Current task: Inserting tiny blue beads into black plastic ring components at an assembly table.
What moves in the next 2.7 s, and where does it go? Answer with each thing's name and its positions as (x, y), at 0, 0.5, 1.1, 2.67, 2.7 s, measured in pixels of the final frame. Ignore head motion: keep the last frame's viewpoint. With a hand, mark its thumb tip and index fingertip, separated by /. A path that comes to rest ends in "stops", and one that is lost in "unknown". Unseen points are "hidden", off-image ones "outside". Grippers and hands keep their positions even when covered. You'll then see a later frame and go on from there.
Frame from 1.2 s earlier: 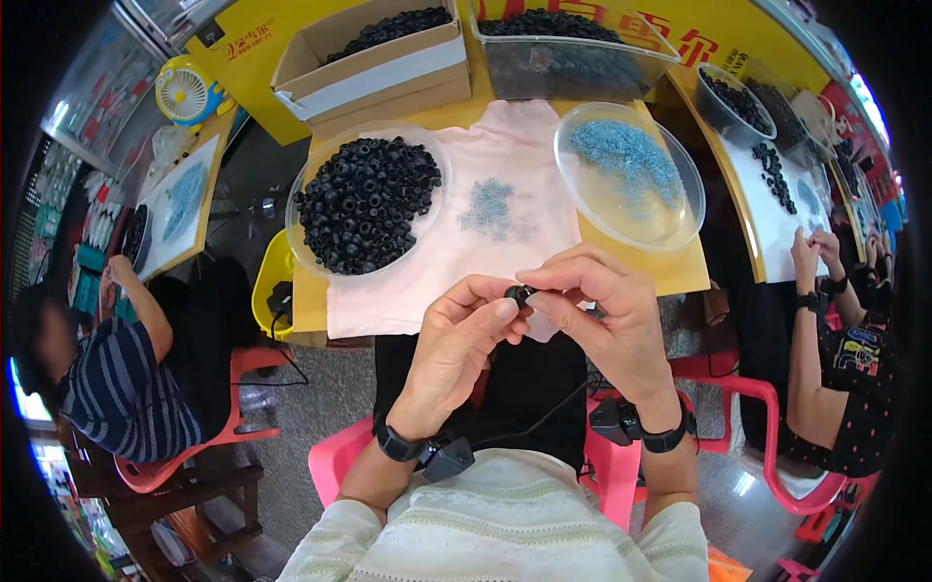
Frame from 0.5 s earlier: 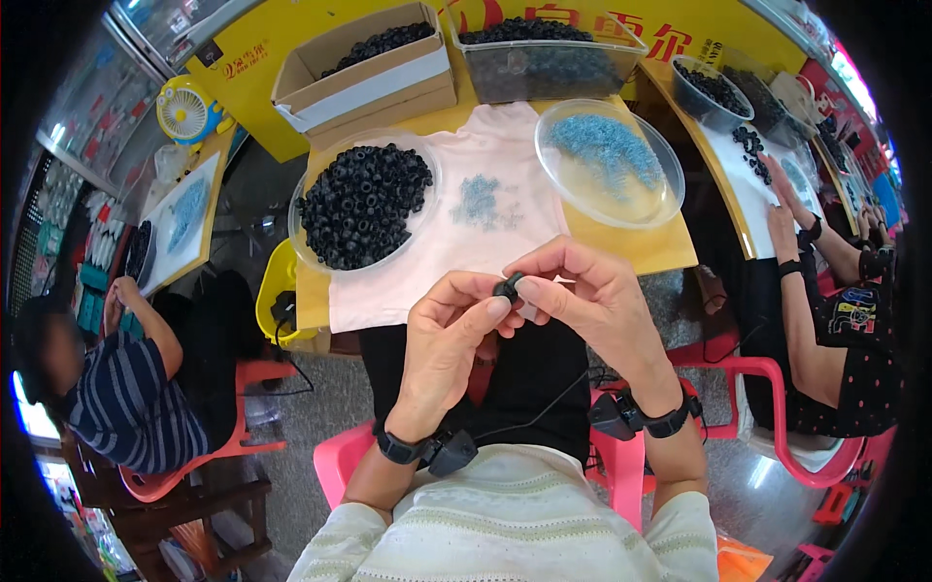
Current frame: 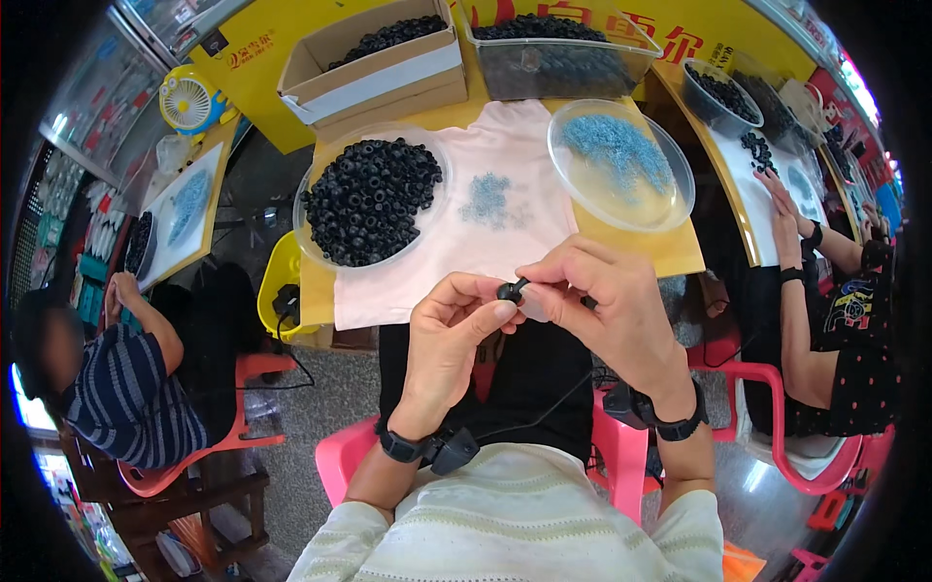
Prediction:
black plastic ring: (508, 292) (501, 267) (493, 251) (505, 253) (505, 253)
small black plastic insert: (521, 284) (511, 254) (496, 236) (518, 237) (518, 237)
left hand: (505, 307)/(499, 286) (497, 276)/(491, 261) (489, 260)/(489, 251) (502, 261)/(501, 253) (501, 260)/(501, 252)
right hand: (536, 295)/(535, 279) (525, 261)/(526, 248) (504, 243)/(504, 232) (526, 241)/(520, 234) (527, 239)/(521, 234)

